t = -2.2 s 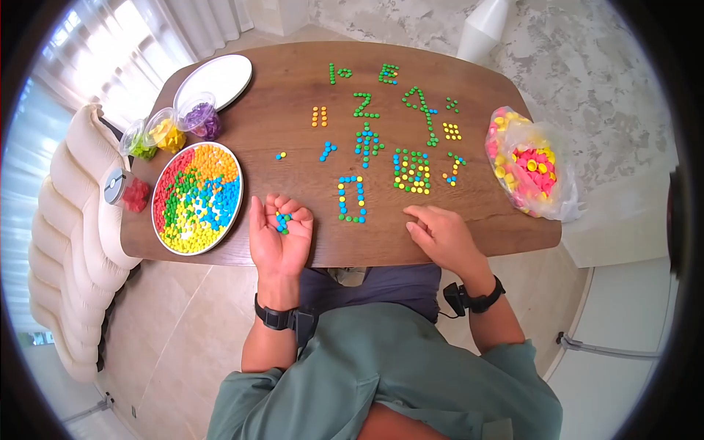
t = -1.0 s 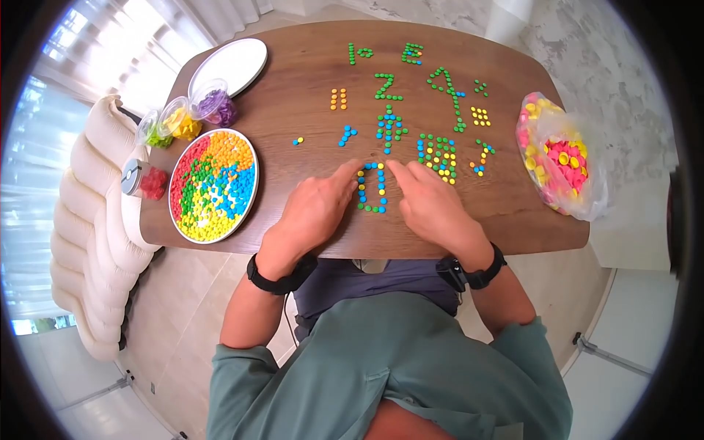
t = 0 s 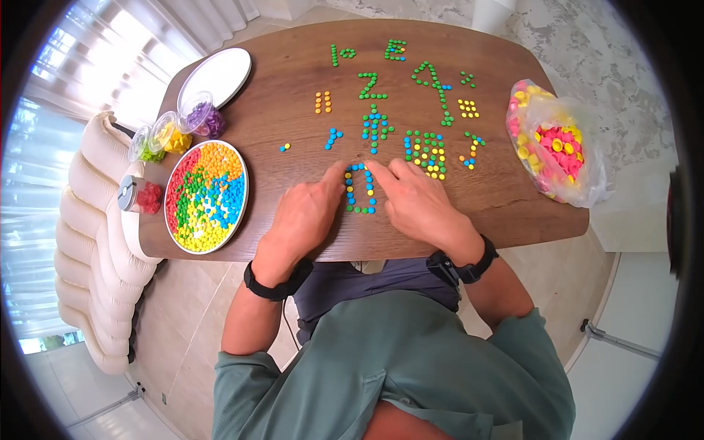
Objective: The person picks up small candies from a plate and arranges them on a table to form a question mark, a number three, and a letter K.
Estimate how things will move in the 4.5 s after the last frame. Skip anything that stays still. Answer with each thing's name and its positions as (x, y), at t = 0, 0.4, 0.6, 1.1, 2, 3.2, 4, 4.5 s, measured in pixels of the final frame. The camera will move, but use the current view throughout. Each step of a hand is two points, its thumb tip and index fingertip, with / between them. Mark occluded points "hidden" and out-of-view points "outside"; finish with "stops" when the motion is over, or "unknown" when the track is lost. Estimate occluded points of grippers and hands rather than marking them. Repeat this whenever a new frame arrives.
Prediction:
handful of blue and green candies: hidden hidden (281, 194) hidden hidden hidden (313, 179) (313, 179)
left hand: (339, 190)/(342, 167) (324, 174)/(326, 159) (264, 163)/(283, 154) (251, 184)/(293, 156) (245, 192)/(261, 191) (254, 187)/(270, 188) (245, 194)/(260, 198) unknown
right hand: (394, 197)/(373, 164) (395, 197)/(376, 164) (379, 204)/(365, 176) (298, 212)/(294, 203) (333, 184)/(333, 181) (318, 182)/(323, 175) (352, 179)/(335, 176) (358, 181)/(337, 174)

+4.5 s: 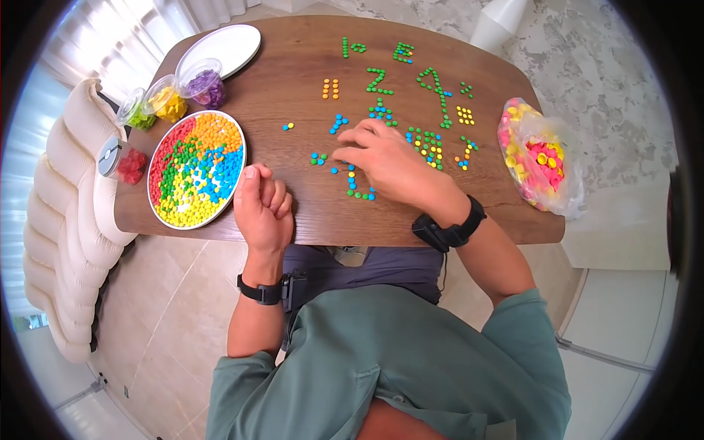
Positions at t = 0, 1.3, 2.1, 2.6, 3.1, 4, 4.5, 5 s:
right hand: (363, 168)/(343, 158) (375, 167)/(350, 155) (366, 178)/(350, 164) (362, 181)/(338, 167) (359, 178)/(334, 160) (367, 195)/(344, 182) (368, 198)/(345, 179) (341, 179)/(328, 156)

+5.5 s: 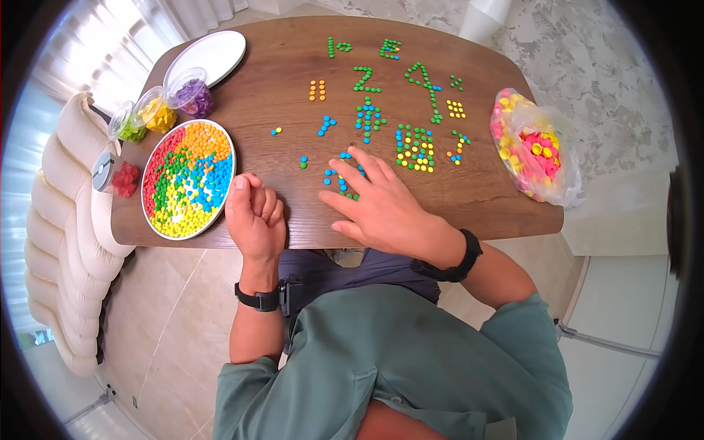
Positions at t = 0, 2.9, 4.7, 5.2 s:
right hand: (337, 226)/(327, 196) (306, 168)/(307, 163) (346, 187)/(336, 180) (350, 179)/(337, 170)

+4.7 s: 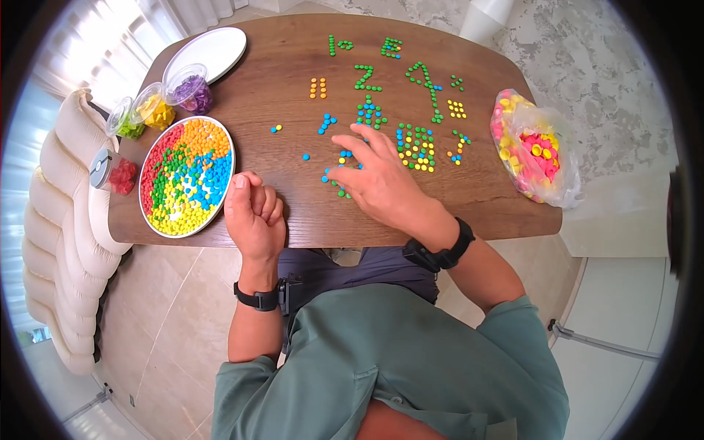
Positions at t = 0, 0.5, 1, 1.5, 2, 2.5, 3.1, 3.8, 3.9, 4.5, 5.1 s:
small yellow candy: hidden hidden hidden (255, 190) (281, 193) (271, 197) (273, 198) (330, 167) (340, 162) hidden hidden
small blue candy: hidden hidden hidden (261, 191) (284, 188) (274, 193) (276, 193) (287, 192) (294, 197) (287, 198) hidden
right hand: (346, 186)/(336, 179) (350, 178)/(337, 168) (363, 170)/(351, 162) (313, 200)/(309, 184) (310, 188)/(302, 177) (353, 179)/(354, 178) (354, 178)/(356, 178) (310, 187)/(307, 180) (344, 172)/(341, 167) (357, 186)/(359, 188) (312, 207)/(307, 201)

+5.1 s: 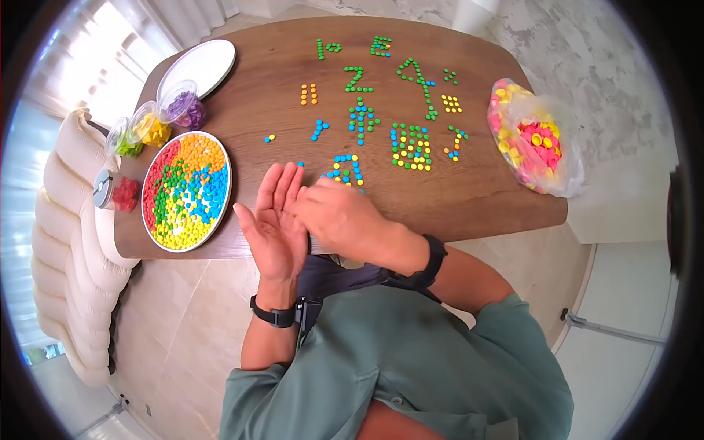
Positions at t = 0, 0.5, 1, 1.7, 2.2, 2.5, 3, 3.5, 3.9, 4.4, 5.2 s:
handful of blue, green and yellow candies: hidden hidden hidden hidden hidden hidden hidden hidden (287, 151) (392, 201) hidden
left hand: (227, 203)/(275, 164) (217, 196)/(257, 167) (224, 194)/(259, 172) (240, 193)/(263, 178) (223, 192)/(220, 180) (210, 185)/(191, 157) (209, 178)/(208, 166) (194, 172)/(191, 167) (294, 161)/(288, 151) (345, 210)/(340, 195) (298, 215)/(286, 217)
right hand: (308, 215)/(302, 209) (349, 191)/(349, 187) (344, 193)/(338, 184) (381, 182)/(381, 177) (389, 190)/(390, 189) (391, 192)/(392, 190) (395, 196)/(398, 195) (402, 202)/(403, 201) (387, 176)/(356, 186) (392, 176)/(377, 178) (276, 77)/(278, 83)

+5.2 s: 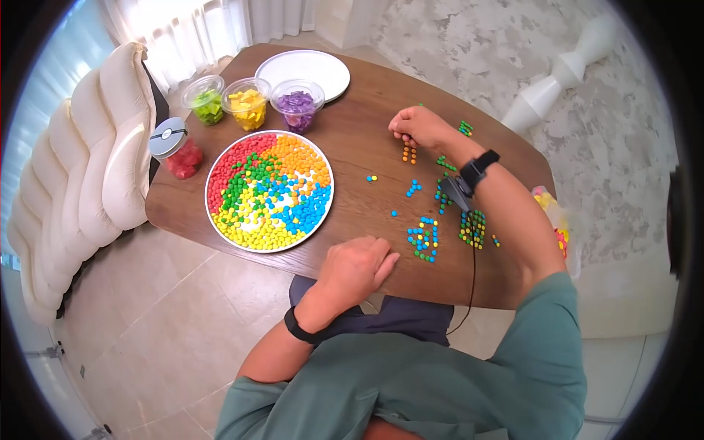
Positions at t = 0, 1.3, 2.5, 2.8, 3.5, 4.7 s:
left hand: (395, 258)/(382, 256) (395, 258)/(381, 257) (396, 255)/(389, 252) (396, 255)/(388, 253) (397, 252)/(389, 252) (365, 184)/(373, 209)
right hand: (392, 125)/(392, 132) (391, 120)/(383, 115) (404, 129)/(385, 117) (404, 128)/(384, 113) (405, 136)/(385, 119) (405, 137)/(384, 116)

